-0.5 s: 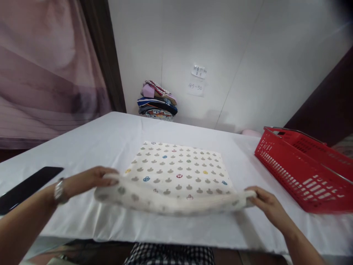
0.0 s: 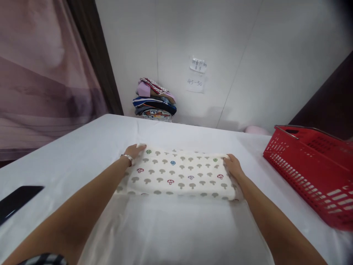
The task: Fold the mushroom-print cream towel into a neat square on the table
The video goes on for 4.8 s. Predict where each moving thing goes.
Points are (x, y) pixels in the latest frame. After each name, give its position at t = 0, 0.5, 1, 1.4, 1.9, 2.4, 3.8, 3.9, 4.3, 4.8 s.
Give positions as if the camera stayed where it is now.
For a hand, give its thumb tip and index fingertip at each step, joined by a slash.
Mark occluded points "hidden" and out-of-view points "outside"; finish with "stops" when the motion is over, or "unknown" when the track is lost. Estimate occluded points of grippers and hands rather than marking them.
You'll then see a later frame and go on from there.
left hand: (146, 146)/(144, 149) (147, 147)/(144, 149) (150, 147)/(147, 150) (149, 147)/(145, 148) (172, 151)/(170, 150) (177, 153)/(174, 152) (136, 162)/(134, 161) (136, 162)/(134, 161) (135, 163)/(135, 169) (152, 148)/(154, 150)
right hand: (225, 159)/(223, 157) (221, 155)/(221, 154) (223, 157)/(223, 158) (223, 158)/(223, 159) (194, 155)/(193, 154) (192, 154)/(193, 154) (228, 181)/(229, 174) (229, 182)/(229, 174) (186, 169)/(190, 156) (179, 170)/(179, 164)

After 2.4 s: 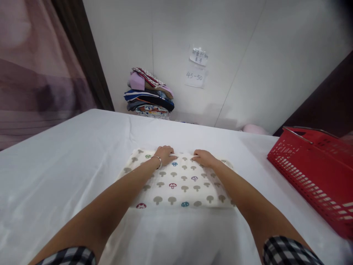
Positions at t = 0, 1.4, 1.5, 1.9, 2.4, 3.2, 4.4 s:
mushroom-print cream towel: (181, 180) (179, 179) (179, 178) (180, 185) (183, 190) (218, 179) (217, 183)
left hand: (177, 156)/(173, 155) (128, 170)/(126, 167) (128, 170)/(125, 168) (127, 174)/(126, 181) (149, 160)/(151, 161) (224, 195)/(217, 179) (197, 169)/(188, 160)
right hand: (193, 157)/(194, 157) (236, 190)/(235, 180) (236, 190)/(236, 181) (191, 183)/(194, 163) (181, 181)/(180, 172) (256, 181)/(234, 173) (247, 189)/(244, 178)

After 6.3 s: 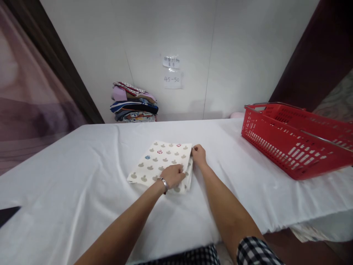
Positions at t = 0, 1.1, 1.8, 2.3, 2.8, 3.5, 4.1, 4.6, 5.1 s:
mushroom-print cream towel: (164, 163) (165, 163) (165, 163) (166, 165) (168, 164) (166, 165) (161, 169) (153, 175) (158, 174)
left hand: (182, 175)/(181, 176) (192, 192)/(186, 183) (186, 173)/(184, 176) (184, 197)/(188, 181) (189, 190)/(189, 176) (140, 180)/(141, 169) (126, 177)/(131, 169) (138, 179)/(138, 167) (137, 179)/(128, 171)
right hand: (193, 150)/(193, 151) (192, 149)/(193, 146) (193, 148)/(193, 146) (190, 150)/(194, 145) (190, 149)/(194, 142) (186, 183)/(175, 177) (175, 198)/(167, 190) (158, 176)/(158, 167) (181, 161)/(180, 157)

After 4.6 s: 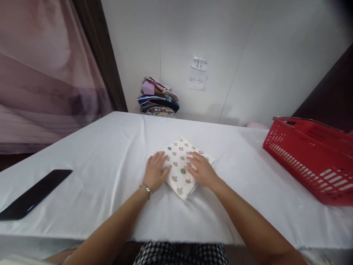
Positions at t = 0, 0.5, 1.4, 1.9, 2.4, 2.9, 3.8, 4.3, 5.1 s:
mushroom-print cream towel: (181, 166) (182, 166) (175, 163) (172, 164) (172, 163) (171, 164) (171, 164) (172, 164) (174, 166)
left hand: (167, 167)/(167, 157) (167, 167)/(158, 159) (203, 174)/(198, 162) (199, 150)/(196, 147) (203, 151)/(197, 147) (197, 147)/(194, 149) (197, 147)/(194, 150) (200, 145)/(195, 150) (186, 142)/(182, 145)
right hand: (187, 168)/(186, 160) (204, 159)/(202, 155) (204, 156)/(202, 153) (202, 154)/(199, 150) (203, 154)/(201, 148) (202, 152)/(201, 150) (201, 151)/(199, 147) (201, 151)/(198, 150) (205, 151)/(203, 151)

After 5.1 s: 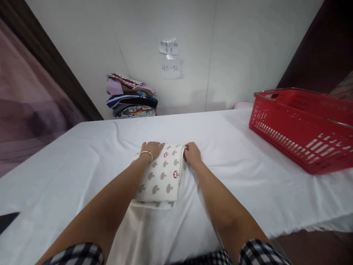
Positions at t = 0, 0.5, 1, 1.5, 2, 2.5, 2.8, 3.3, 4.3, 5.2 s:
left hand: (163, 143)/(162, 146) (178, 149)/(177, 144) (166, 149)/(163, 143) (155, 172)/(157, 162) (163, 192)/(170, 180) (152, 175)/(154, 188) (164, 197)/(170, 185) (162, 201)/(170, 187) (167, 213)/(169, 194) (117, 191)/(125, 181)
right hand: (187, 148)/(185, 148) (185, 149)/(184, 149) (188, 149)/(185, 149) (187, 150)/(185, 149) (189, 150)/(185, 149) (186, 150)/(184, 151) (188, 150)/(184, 150) (187, 151)/(185, 150) (188, 151)/(187, 148) (170, 199)/(166, 197)

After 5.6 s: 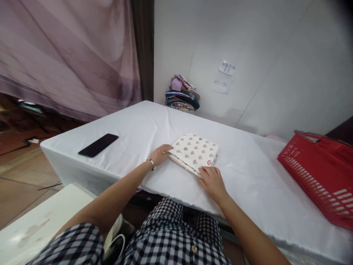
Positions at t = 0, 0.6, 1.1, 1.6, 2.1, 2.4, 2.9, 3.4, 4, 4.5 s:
mushroom-print cream towel: (194, 152) (194, 151) (193, 151) (195, 151) (202, 161) (204, 160) (209, 157) stops
left hand: (166, 154)/(173, 149) (173, 149)/(177, 147) (170, 156)/(177, 153) (177, 162)/(184, 158) (188, 149)/(187, 143) (185, 146)/(182, 145) (190, 166)/(194, 158) (189, 160)/(195, 155) (183, 165)/(193, 157) (184, 158)/(194, 152)
right hand: (200, 178)/(198, 171) (208, 164)/(204, 162) (202, 174)/(199, 168) (207, 172)/(204, 169) (202, 184)/(202, 171) (209, 186)/(205, 178) (226, 185)/(221, 176) (234, 168)/(228, 161) (229, 187)/(221, 174) (229, 176)/(222, 168)

